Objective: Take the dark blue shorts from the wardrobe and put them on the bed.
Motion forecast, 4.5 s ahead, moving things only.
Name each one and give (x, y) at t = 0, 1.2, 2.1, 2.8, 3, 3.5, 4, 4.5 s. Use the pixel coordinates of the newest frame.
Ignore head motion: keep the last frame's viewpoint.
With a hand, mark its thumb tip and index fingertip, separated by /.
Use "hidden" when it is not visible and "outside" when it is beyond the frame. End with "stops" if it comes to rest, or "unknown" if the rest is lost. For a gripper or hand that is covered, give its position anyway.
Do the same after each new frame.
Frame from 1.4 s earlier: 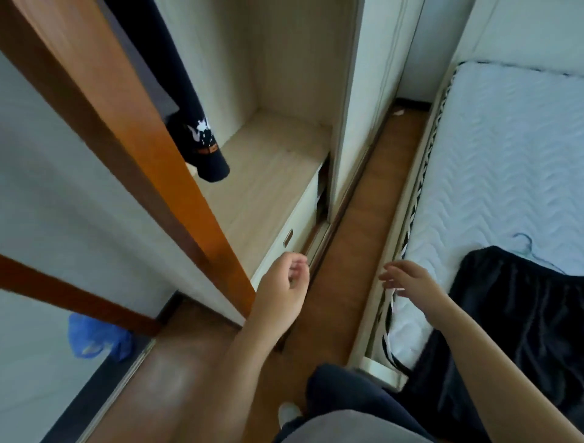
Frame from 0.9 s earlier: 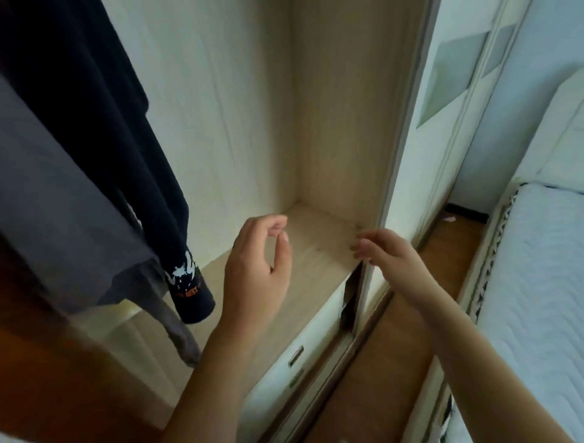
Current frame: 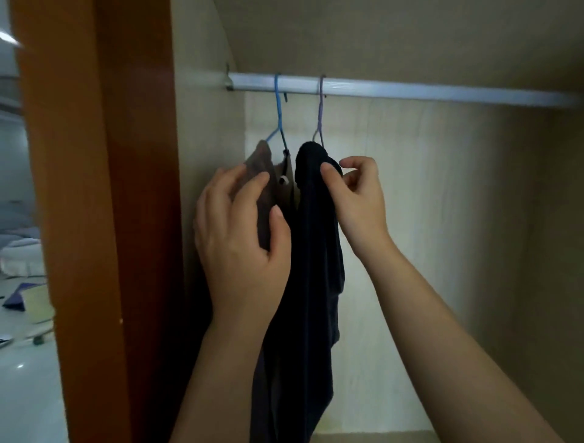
dark blue shorts on purple hanger: (312, 288) (338, 268) (468, 359) outside outside hidden hidden hidden
left hand: (270, 207)/(260, 178) (259, 212)/(260, 186) (369, 261)/(364, 226) (399, 425)/(387, 419) outside unknown
right hand: (321, 162)/(335, 161) (356, 158)/(363, 165) (568, 250)/outside outside unknown

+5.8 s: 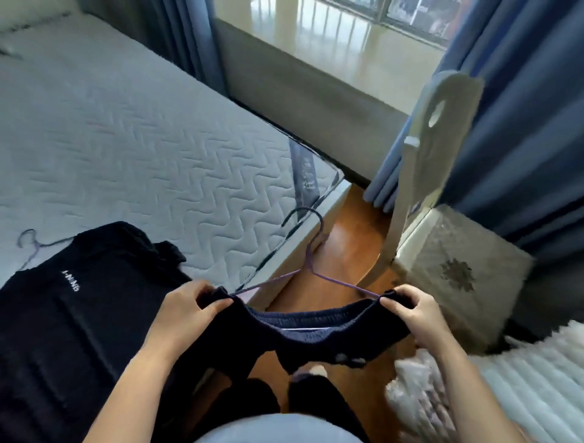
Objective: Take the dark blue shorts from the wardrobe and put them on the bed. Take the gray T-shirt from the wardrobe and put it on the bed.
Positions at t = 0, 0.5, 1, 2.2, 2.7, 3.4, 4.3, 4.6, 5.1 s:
dark blue shorts on purple hanger: (297, 340) (256, 266) (248, 258) (217, 232) (205, 230) (205, 230) (205, 230) (205, 230) hidden
left hand: (231, 297)/(219, 297) (194, 228)/(182, 241) (165, 241)/(163, 248) (130, 203)/(124, 211) (149, 242)/(151, 244) (229, 331)/(232, 325) outside outside outside
right hand: (379, 301)/(385, 302) (294, 180)/(300, 179) (240, 176)/(245, 177) (201, 160)/(205, 160) (244, 173)/(247, 171) (270, 195)/(271, 197) (179, 412)/(182, 417) outside outside

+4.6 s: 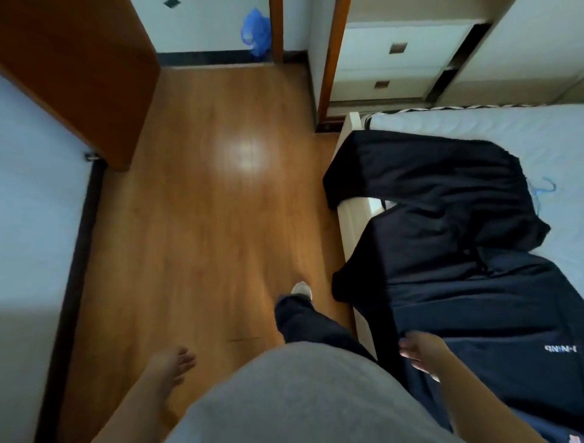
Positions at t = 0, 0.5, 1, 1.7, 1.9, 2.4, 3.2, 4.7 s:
left hand: (181, 351)/(192, 352) (231, 148)/(235, 157) outside outside outside outside outside outside
right hand: (411, 335)/(404, 339) (359, 154)/(354, 158) (384, 23)/(380, 27) outside outside outside outside outside

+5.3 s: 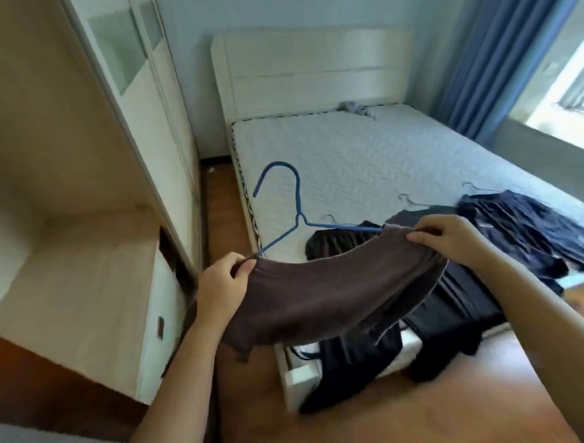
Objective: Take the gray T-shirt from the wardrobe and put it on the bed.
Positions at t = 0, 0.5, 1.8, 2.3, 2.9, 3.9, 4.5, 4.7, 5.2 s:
gray T-shirt on blue hanger: (324, 297) (512, 433) outside outside outside outside (543, 220) (529, 230) (527, 234)
left hand: (251, 257)/(248, 265) (552, 369)/(542, 375) outside outside outside outside (518, 170)/(515, 174) (499, 187)/(500, 190) (500, 189)/(497, 194)
right hand: (404, 237)/(409, 241) outside outside outside outside outside (572, 168)/(568, 170) (552, 177)/(548, 179) (542, 183)/(544, 183)

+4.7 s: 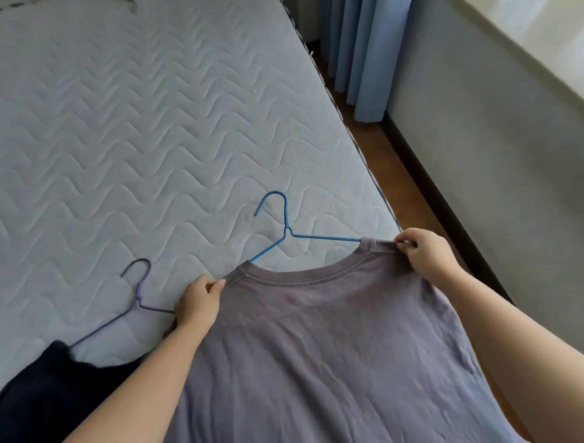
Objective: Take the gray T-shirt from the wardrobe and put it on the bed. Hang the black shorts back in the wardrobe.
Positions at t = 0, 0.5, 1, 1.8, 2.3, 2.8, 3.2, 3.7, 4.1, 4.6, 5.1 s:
gray T-shirt on blue hanger: (324, 365) (325, 369) (343, 403) (343, 403) (343, 403) (343, 403) (343, 403) (343, 403) hidden hidden hidden
left hand: (219, 277)/(217, 290) (226, 283)/(219, 296) (215, 338)/(200, 323) unknown
right hand: (400, 242)/(393, 241) (384, 245)/(389, 246) (428, 343)/(428, 322) outside outside unknown

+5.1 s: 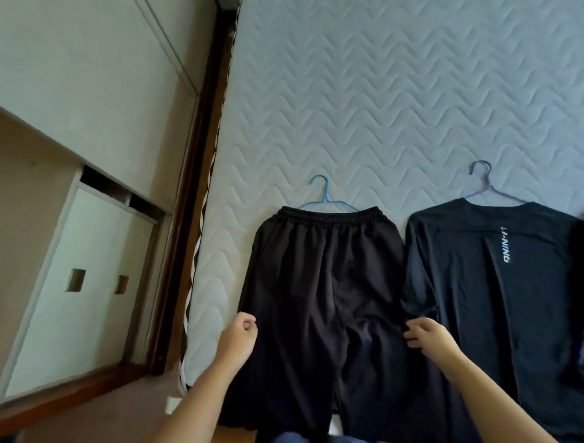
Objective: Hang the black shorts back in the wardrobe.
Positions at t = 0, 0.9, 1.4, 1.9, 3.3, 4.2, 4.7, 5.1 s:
black shorts on light blue hanger: (328, 315) (324, 295) (331, 361) (333, 390) outside outside outside outside
left hand: (253, 322)/(257, 318) (269, 223)/(263, 229) (261, 311)/(254, 314) (251, 401)/(242, 393) unknown
right hand: (410, 325)/(404, 324) (380, 224)/(384, 223) (399, 314)/(399, 307) (425, 417)/(421, 402) unknown

